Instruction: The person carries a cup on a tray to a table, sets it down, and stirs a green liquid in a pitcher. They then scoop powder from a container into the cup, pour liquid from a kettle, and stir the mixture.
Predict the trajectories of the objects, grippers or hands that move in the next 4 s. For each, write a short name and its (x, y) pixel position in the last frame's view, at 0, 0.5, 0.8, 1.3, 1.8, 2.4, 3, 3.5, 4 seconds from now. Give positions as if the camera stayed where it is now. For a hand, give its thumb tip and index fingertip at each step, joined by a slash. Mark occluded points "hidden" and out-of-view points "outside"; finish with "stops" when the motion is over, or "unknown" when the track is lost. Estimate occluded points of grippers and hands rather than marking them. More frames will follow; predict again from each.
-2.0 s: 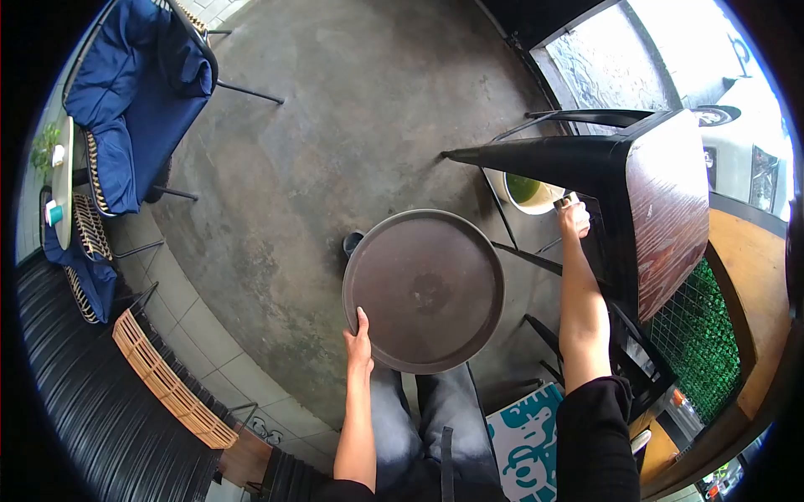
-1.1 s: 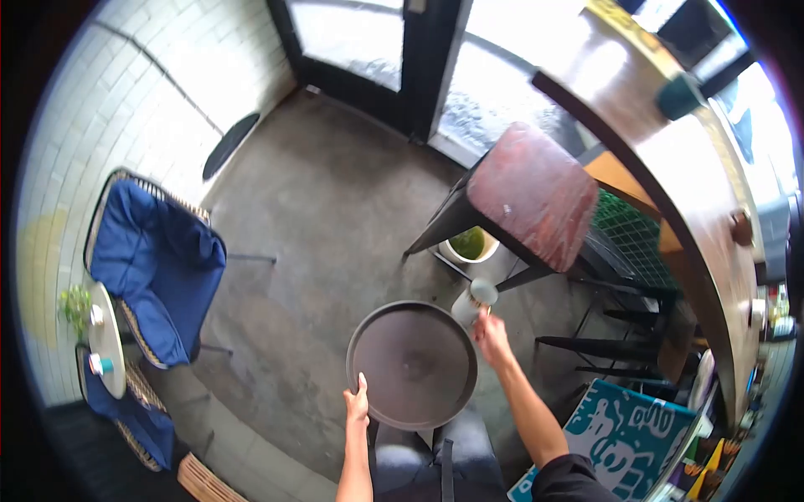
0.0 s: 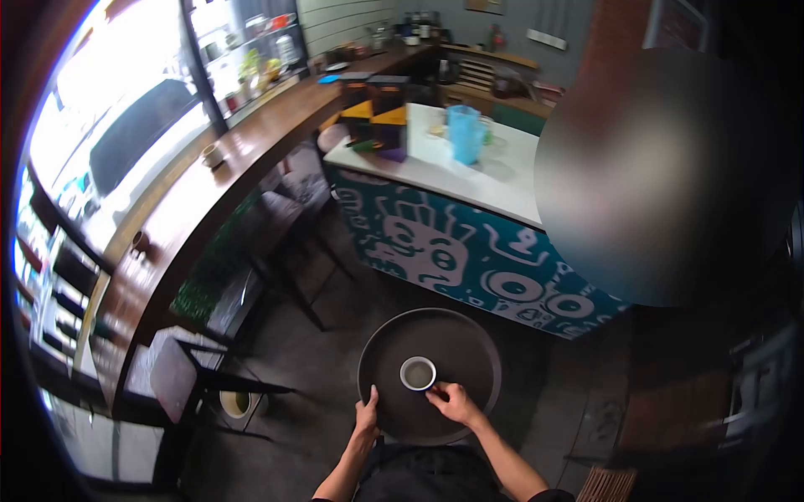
round brown serving tray: (430, 375) (539, 362) (593, 366) (662, 365) (695, 340) (691, 277) (673, 225) (651, 184) (618, 154)
white mug with gold handle: (418, 374) (529, 354) (585, 358) (656, 360) (690, 335) (686, 274) (670, 224) (645, 182) (613, 155)
left hand: (373, 383)/(379, 386) (495, 339)/(493, 346) (567, 332)/(562, 339) (652, 329)/(641, 335) (686, 322)/(676, 320) (685, 264)/(678, 262) (666, 219)/(660, 219) (641, 179)/(637, 182) (610, 155)/(606, 160)
right hand: (426, 389)/(430, 387) (572, 384)/(578, 379) (640, 395)/(644, 396) (676, 397)/(671, 405) (709, 360)/(706, 365) (703, 289)/(700, 295) (685, 228)/(684, 231) (660, 181)/(657, 185) (623, 150)/(622, 151)

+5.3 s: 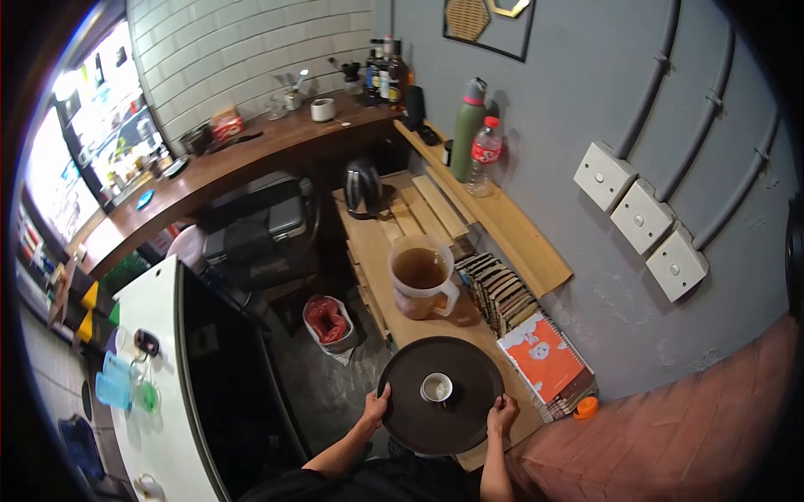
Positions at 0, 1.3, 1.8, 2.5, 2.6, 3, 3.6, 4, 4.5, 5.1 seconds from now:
round brown serving tray: (441, 394) (450, 376) (450, 376) (450, 376) (450, 376) hidden hidden hidden hidden hidden
white mug with gold handle: (437, 388) (454, 372) (433, 367) (195, 421) (181, 435) (170, 455) (154, 464) (155, 482) (156, 493) (156, 494)
left hand: (388, 379)/(394, 385) (406, 364)/(392, 364) (336, 384)/(334, 385) (201, 445)/(198, 432) (193, 454)/(187, 441) (181, 468)/(173, 461) (170, 476)/(169, 478) (182, 495)/(183, 496) outside outside
right hand: (497, 396)/(501, 392) (444, 393)/(446, 395) (428, 382)/(428, 389) (222, 424)/(228, 433) (205, 435)/(214, 444) (188, 452)/(198, 456) (170, 461)/(179, 460) (168, 477)/(174, 474) (170, 489)/(175, 487) (171, 476)/(167, 471)

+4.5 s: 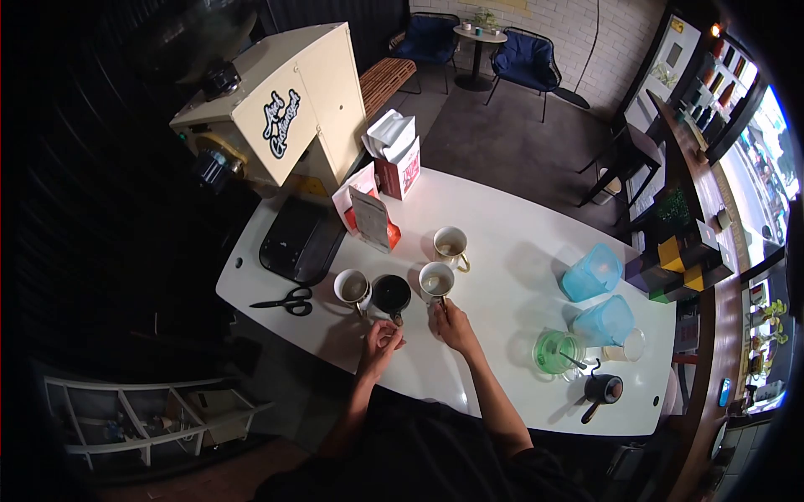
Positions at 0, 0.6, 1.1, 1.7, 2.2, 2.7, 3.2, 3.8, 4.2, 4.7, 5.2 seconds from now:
white mug with gold handle: (436, 281) (434, 277) (434, 277) (434, 277) (434, 277) (434, 275) (430, 273) (422, 264) stops
white mug with gold handle: (352, 289) (352, 289) (352, 289) (352, 289) (352, 289) (352, 289) (352, 289) (352, 289) (352, 289) (350, 286) (352, 310)
left hand: (400, 327)/(398, 324) (401, 313)/(407, 319) (411, 315)/(418, 318) (401, 313)/(402, 321) (441, 316)/(433, 307) (445, 300)/(435, 292) (434, 294)/(438, 293) (435, 281)/(438, 282) (409, 306)/(397, 296) (362, 302)/(361, 303) (352, 327)/(359, 330)
right hand: (435, 301)/(437, 305) (450, 318)/(461, 310) (473, 344)/(478, 342) (546, 380)/(542, 385) (569, 372)/(578, 369) (571, 355)/(566, 370) (571, 355)/(563, 366) (570, 356)/(563, 365) (572, 355)/(564, 369) (573, 353)/(569, 374) (574, 352)/(570, 374)

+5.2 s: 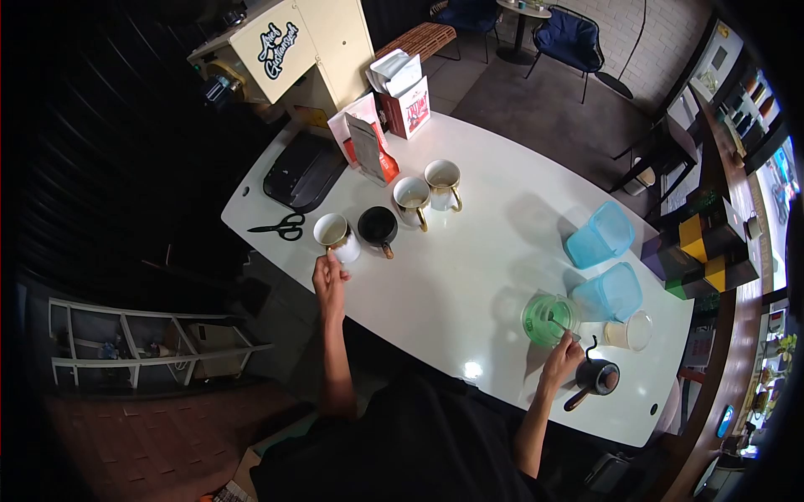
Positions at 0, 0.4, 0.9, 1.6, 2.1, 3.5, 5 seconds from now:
white mug with gold handle: (334, 235) (384, 269) (489, 303) (487, 298) (488, 301) (477, 276) (483, 280)
small glass pitcher of green liquid: (549, 320) (548, 319) (548, 319) (537, 314) stops
left hand: (331, 251)/(340, 258) (359, 271)/(362, 289) (467, 296)/(460, 309) (466, 294)/(464, 303) (466, 302)/(465, 305) (460, 275)/(460, 283) (495, 301)/(479, 254)
right hand: (569, 325)/(561, 350) (568, 325)/(561, 349) (564, 330)/(556, 344) (560, 318)/(552, 341) (553, 314)/(546, 336) (552, 314)/(564, 330) (624, 327)/(634, 315)

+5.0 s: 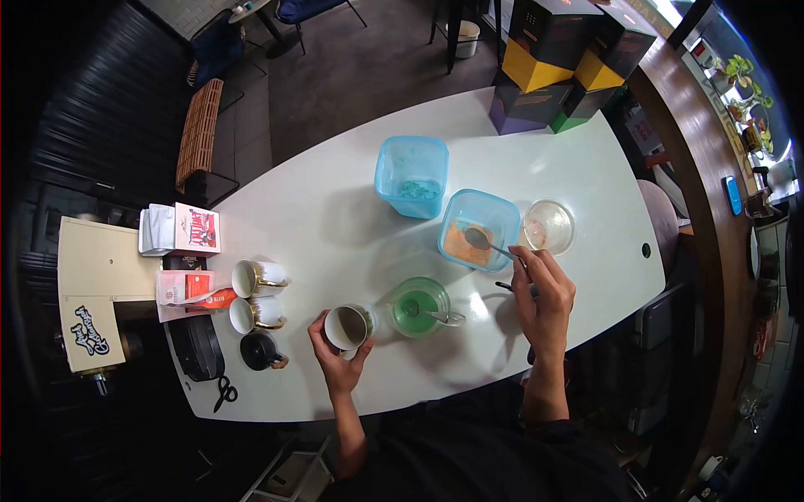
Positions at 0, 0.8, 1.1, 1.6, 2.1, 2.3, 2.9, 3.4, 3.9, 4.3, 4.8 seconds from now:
long metal spoon: (495, 247) (488, 247) (501, 244) (516, 240) (501, 242) (490, 243) (494, 239) (492, 245) (491, 246) (500, 243) (517, 243)
right hand: (514, 264)/(514, 243) (520, 253)/(521, 239) (542, 249)/(539, 241) (590, 244)/(572, 242) (566, 240)/(553, 234) (539, 238)/(530, 230) (509, 244)/(508, 229) (512, 246)/(514, 235) (521, 244)/(522, 237) (555, 241)/(547, 236) (609, 246)/(590, 242)

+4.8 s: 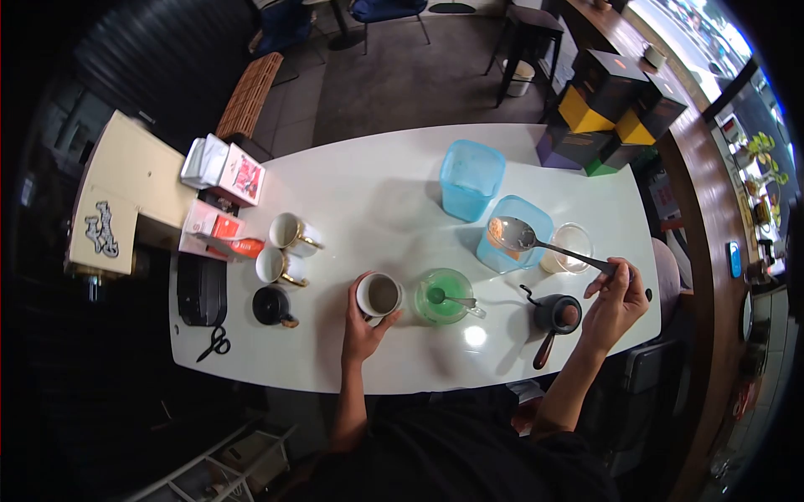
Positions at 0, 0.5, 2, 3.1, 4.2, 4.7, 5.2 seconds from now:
long metal spoon: (550, 247) (429, 282) (536, 247) (533, 243) (549, 242) (520, 254) (419, 288)
right hand: (624, 260)/(609, 256) (498, 271)/(486, 267) (554, 253)/(554, 240) (569, 234)/(565, 234) (603, 240)/(590, 239) (605, 255)/(584, 253) (476, 283)/(469, 278)

